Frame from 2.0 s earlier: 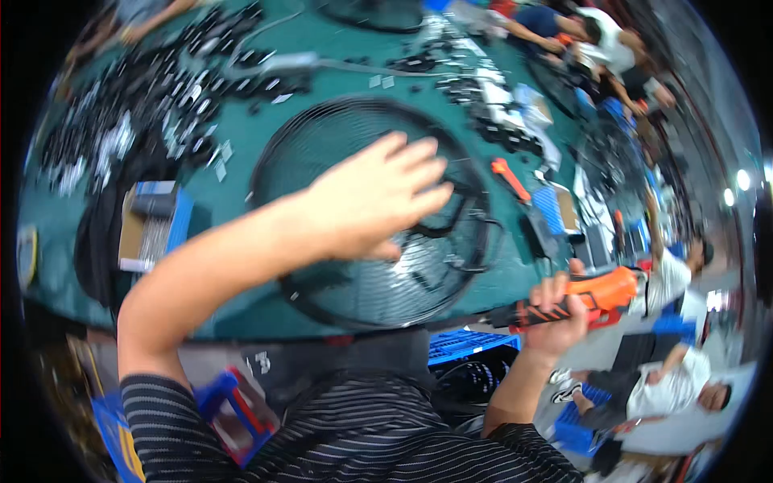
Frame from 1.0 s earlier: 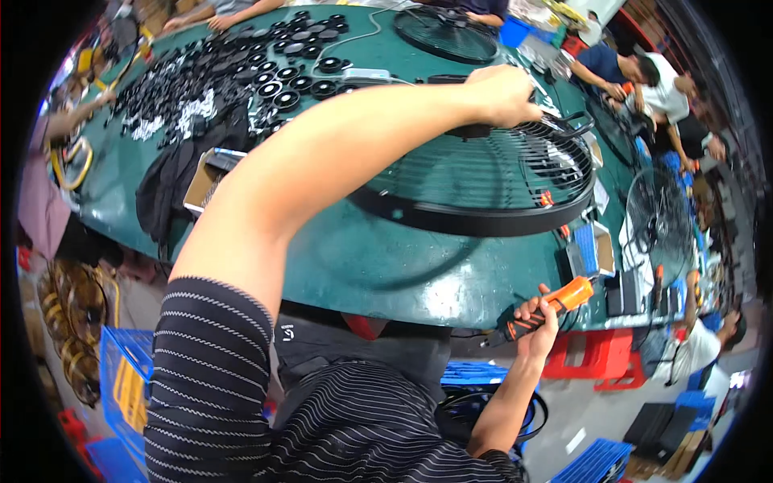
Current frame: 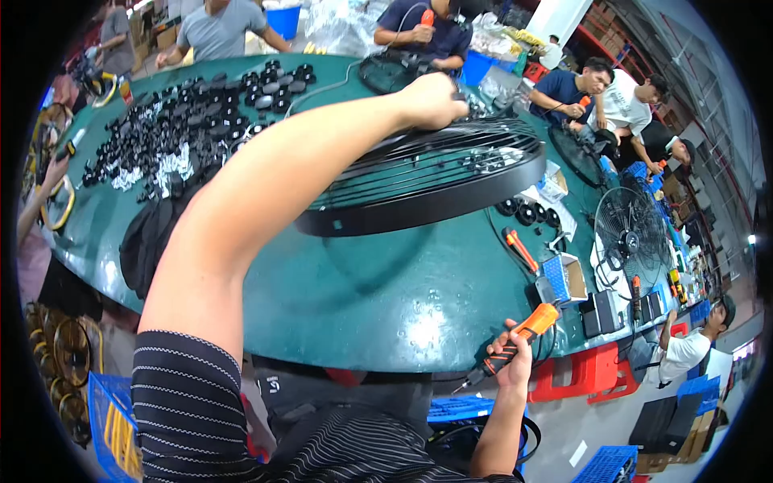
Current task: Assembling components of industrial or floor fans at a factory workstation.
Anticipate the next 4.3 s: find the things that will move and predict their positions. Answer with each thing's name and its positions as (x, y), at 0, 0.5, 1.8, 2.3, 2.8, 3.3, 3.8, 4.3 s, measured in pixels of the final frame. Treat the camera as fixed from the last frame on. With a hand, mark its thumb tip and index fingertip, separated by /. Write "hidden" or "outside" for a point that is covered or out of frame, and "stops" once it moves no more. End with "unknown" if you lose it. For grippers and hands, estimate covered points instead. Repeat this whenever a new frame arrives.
black front fan grille with rim: (411, 171) (360, 87) (146, 150) (133, 162) stops
orange electric screwdriver: (517, 339) (517, 343) hidden hidden hidden (527, 279) (528, 284) (535, 301)
left hand: (465, 111)/(446, 110) (357, 41)/(338, 47) (147, 117)/(139, 122) (191, 133)/(183, 126) (373, 318)/(368, 301) stops
right hand: (514, 335)/(511, 322) (517, 333)/(513, 321) (529, 339)/(528, 349) (540, 325)/(530, 339) unknown

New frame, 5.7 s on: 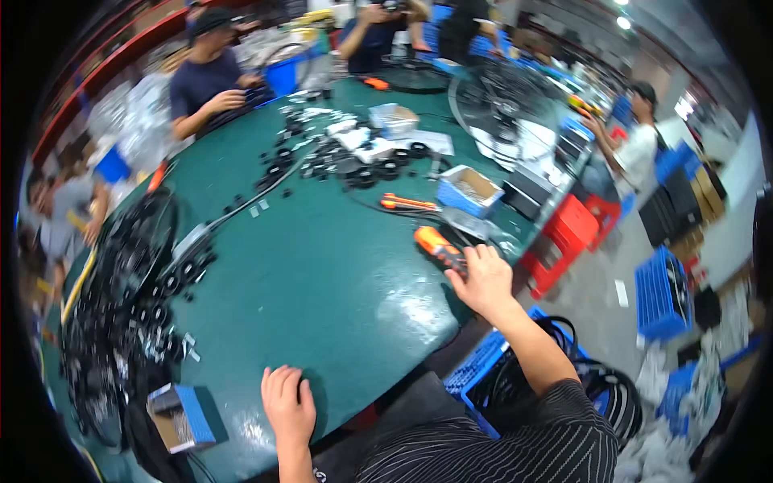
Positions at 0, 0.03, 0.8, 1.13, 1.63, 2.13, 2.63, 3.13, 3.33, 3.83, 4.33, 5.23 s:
orange electric screwdriver: (447, 254) (453, 258) (468, 265) stops
black plastic fan rim ring: hidden hidden (596, 419) (588, 401) (561, 350) (488, 239) (320, 321) (313, 329) (317, 329) (318, 335) (319, 324) (295, 308)
left hand: (304, 382)/(301, 372) (303, 383)/(300, 374) (293, 372)/(283, 357) (321, 366)/(312, 355) (325, 369)/(316, 360) (297, 367)/(269, 347) (252, 397)/(232, 381) (216, 393)/(218, 377) (214, 396)/(221, 382) (212, 395)/(229, 393) (216, 397)/(210, 370) (229, 397)/(194, 345)
right hand: (457, 276)/(471, 260) (460, 281)/(475, 263) (580, 375)/(592, 379) (574, 363)/(574, 360) unknown

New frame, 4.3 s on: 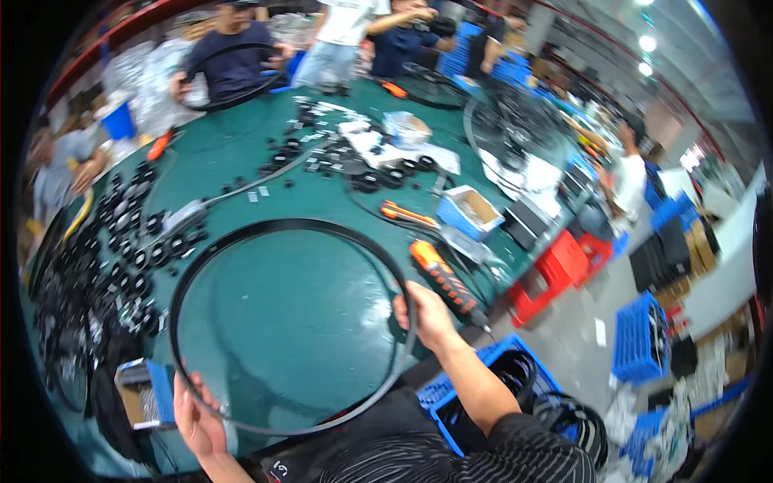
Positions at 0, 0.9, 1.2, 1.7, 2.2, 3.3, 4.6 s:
black plastic fan rim ring: (292, 326) (279, 299) (268, 301) (236, 286) (256, 270) (275, 302) (297, 321)
left hand: (184, 393)/(178, 364) (197, 396)/(164, 337) (179, 388)/(160, 344) (232, 391)/(180, 361) (298, 414)/(226, 404) (304, 415)/(246, 398) (290, 430)/(251, 398)
right hand: (410, 284)/(394, 294) (412, 293)/(393, 299) (399, 288)/(382, 289) (395, 320)/(355, 347) (368, 370)/(348, 362) (397, 374)/(384, 366) (415, 344)/(421, 348)

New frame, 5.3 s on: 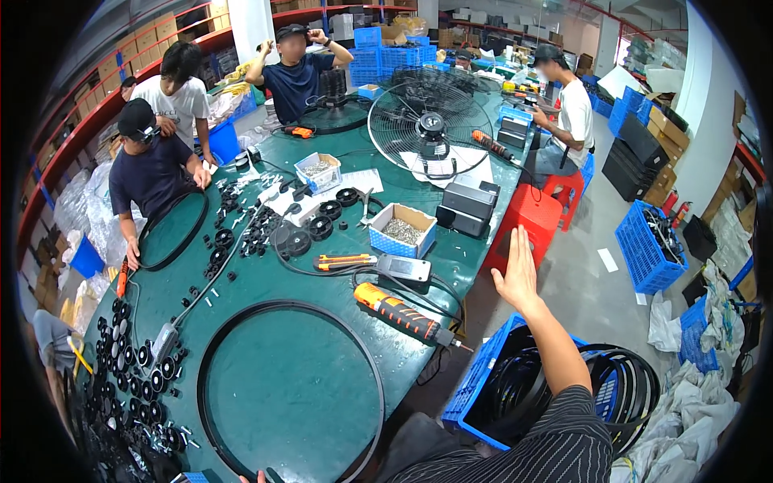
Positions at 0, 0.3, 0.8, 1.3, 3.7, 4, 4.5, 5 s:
wire rear fan grille with motor: (430, 127) (430, 127) (430, 127) (430, 127) (299, 264) (311, 280) (322, 337) (353, 327)
left hand: outside outside outside/(270, 482) outside/(249, 477) outside outside outside outside
right hand: (497, 272)/(516, 230) (490, 273)/(480, 235) (492, 218)/(493, 200) (415, 169)/(422, 157) (171, 237)/(151, 197) (118, 350)/(97, 287) (300, 442)/(210, 384) (301, 395)/(246, 358)

